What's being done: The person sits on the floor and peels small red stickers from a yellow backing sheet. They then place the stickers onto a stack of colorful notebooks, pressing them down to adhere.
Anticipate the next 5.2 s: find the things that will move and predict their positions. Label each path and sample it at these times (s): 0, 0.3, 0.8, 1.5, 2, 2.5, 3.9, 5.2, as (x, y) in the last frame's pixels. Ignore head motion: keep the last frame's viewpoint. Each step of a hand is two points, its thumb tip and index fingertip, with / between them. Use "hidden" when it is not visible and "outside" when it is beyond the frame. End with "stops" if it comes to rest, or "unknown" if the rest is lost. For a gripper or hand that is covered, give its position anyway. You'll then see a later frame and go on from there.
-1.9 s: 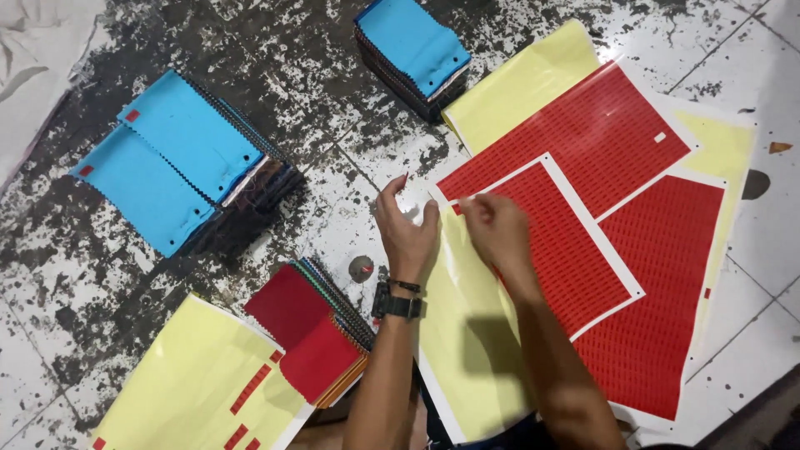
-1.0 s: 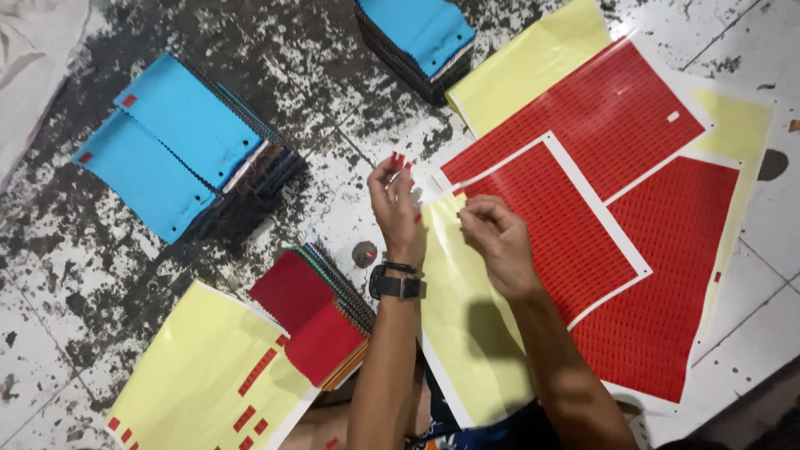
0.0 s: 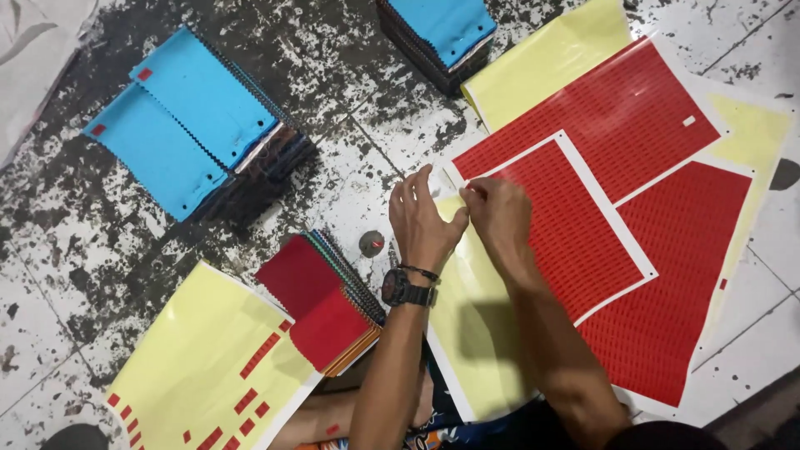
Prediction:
curled red and yellow sticker sheet: (531, 267) (533, 267) (514, 264) stops
left hand: (461, 214)/(428, 168) (439, 190)/(404, 163) (295, 248)/(292, 228) (219, 318)/(247, 298) (272, 298)/(270, 297) (272, 302)/(265, 288) (256, 306)/(229, 281) (269, 306)/(264, 287)
right hand: (459, 198)/(465, 191) (463, 189)/(472, 184) (349, 295)/(369, 263) (264, 299)/(264, 297) (268, 281)/(271, 280) (280, 271)/(289, 264) (261, 289)/(264, 286) (284, 274)/(295, 265)

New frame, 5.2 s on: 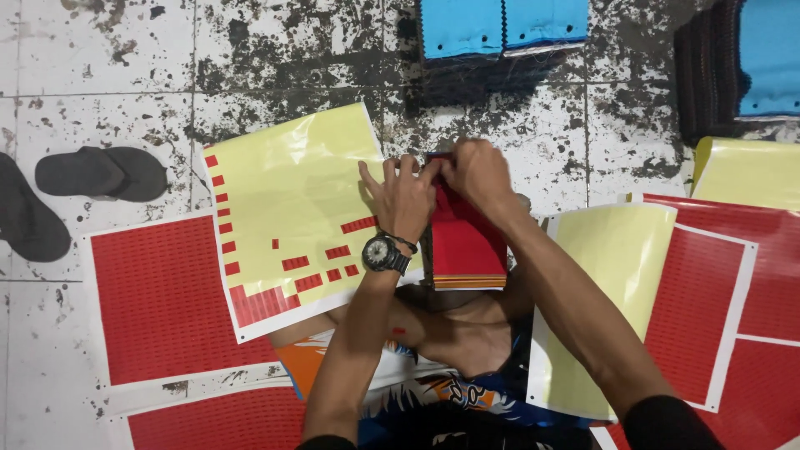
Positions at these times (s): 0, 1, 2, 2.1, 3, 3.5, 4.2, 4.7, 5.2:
left hand: (423, 187)/(435, 168) (418, 180)/(431, 149) (436, 183)/(438, 169) (435, 181)/(437, 168) (425, 170)/(427, 142) (417, 168)/(422, 143) (432, 182)/(435, 169) (431, 178)/(436, 162) (438, 138)/(440, 131)
right hand: (443, 170)/(455, 170) (451, 180)/(449, 178) (460, 162)/(460, 144) (461, 165)/(455, 152) (447, 182)/(446, 178) (450, 172)/(450, 172) (445, 172)/(455, 164) (454, 162)/(464, 165) (445, 181)/(440, 184)

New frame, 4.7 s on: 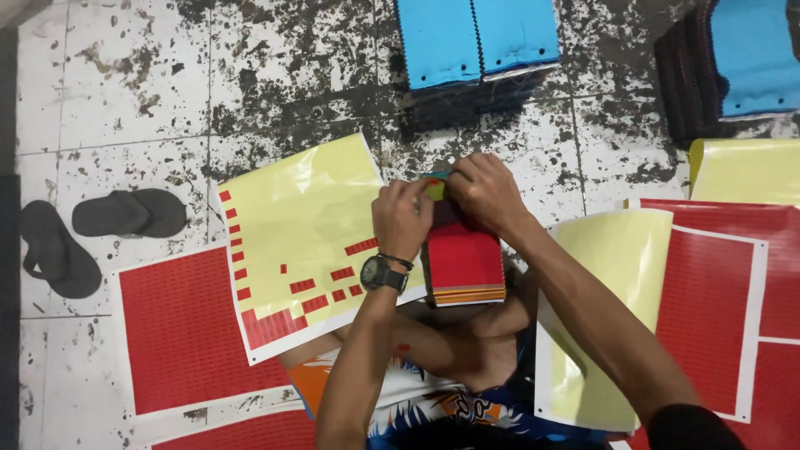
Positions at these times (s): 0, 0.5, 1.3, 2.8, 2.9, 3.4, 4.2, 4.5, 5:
left hand: (424, 196)/(428, 181) (427, 159)/(429, 152) (419, 192)/(414, 185) (407, 161)/(416, 154) (416, 154)/(428, 148) (413, 153)/(421, 147) (421, 193)/(416, 185) (423, 197)/(418, 193) (424, 200)/(429, 187)
right hand: (445, 180)/(454, 182) (436, 198)/(432, 202) (437, 185)/(439, 186) (451, 214)/(451, 210) (446, 201)/(442, 199) (444, 206)/(443, 209) (443, 187)/(444, 187) (436, 184)/(442, 188) (444, 185)/(458, 171)

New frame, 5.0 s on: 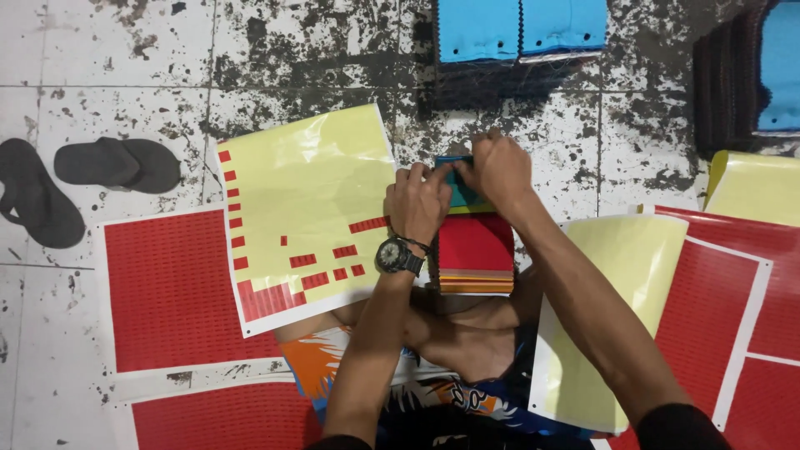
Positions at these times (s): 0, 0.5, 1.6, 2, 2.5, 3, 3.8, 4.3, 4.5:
left hand: (439, 183)/(447, 170) (440, 174)/(434, 160) (441, 180)/(440, 175) (442, 181)/(441, 173) (441, 182)/(446, 170) (444, 169)/(449, 157) (433, 169)/(436, 192) (431, 161)/(444, 169) (453, 196)/(463, 191)
right hand: (461, 169)/(477, 156) (471, 178)/(472, 173) (460, 173)/(459, 174) (455, 168)/(461, 172) (468, 171)/(468, 158) (472, 170)/(478, 174) (476, 189)/(465, 157) (481, 193)/(470, 181) (482, 232)/(469, 221)

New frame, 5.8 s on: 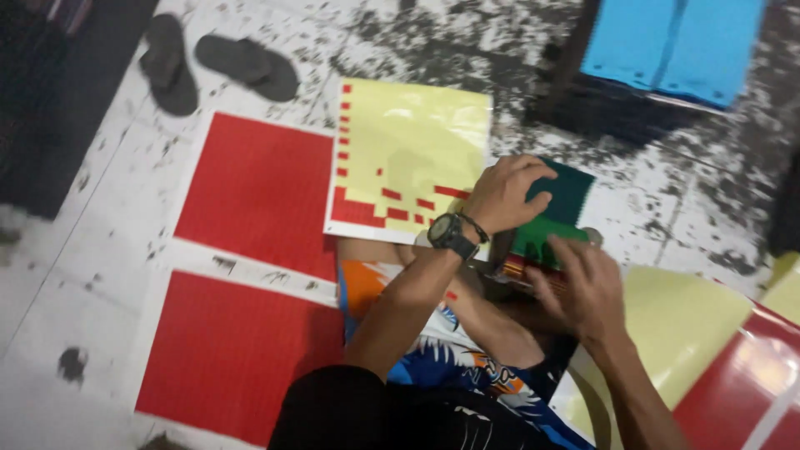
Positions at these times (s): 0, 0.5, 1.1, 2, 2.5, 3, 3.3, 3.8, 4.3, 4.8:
yellow backing sheet with scattered red stickers: (410, 165) (414, 155) (406, 188) (401, 184) (399, 179) (393, 178) (393, 178) (407, 189) (407, 184) (415, 187)
left hand: (549, 198)/(555, 177) (349, 227)/(321, 215) (318, 233)/(317, 223) (328, 213)/(323, 197) (348, 236)/(349, 214) (354, 226)/(350, 221) (352, 224)/(348, 214) (346, 231)/(330, 218) (348, 233)/(311, 198) (339, 222)/(292, 207)
right hand: (530, 274)/(550, 238) (398, 215)/(395, 187) (341, 237)/(352, 217) (353, 234)/(366, 205) (354, 231)/(360, 212) (374, 240)/(355, 219) (374, 234)/(355, 216) (355, 225)/(363, 209) (359, 230)/(355, 214) (351, 217)/(358, 203)

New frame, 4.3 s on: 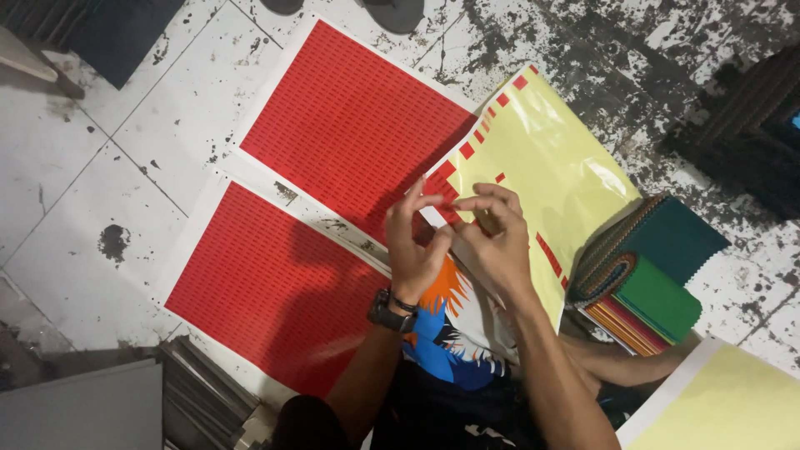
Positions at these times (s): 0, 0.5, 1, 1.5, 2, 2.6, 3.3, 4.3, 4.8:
left hand: (446, 224)/(422, 176) (431, 204)/(386, 170) (436, 209)/(399, 173) (449, 212)/(401, 178) (439, 209)/(391, 171) (437, 211)/(398, 171) (439, 213)/(403, 173) (409, 194)/(356, 170) (439, 210)/(394, 171)
right hand: (457, 224)/(459, 205) (449, 204)/(459, 190) (456, 207)/(453, 206) (469, 226)/(458, 203) (447, 207)/(452, 196) (447, 205)/(445, 198) (449, 215)/(445, 202) (433, 211)/(443, 192) (434, 224)/(444, 197)

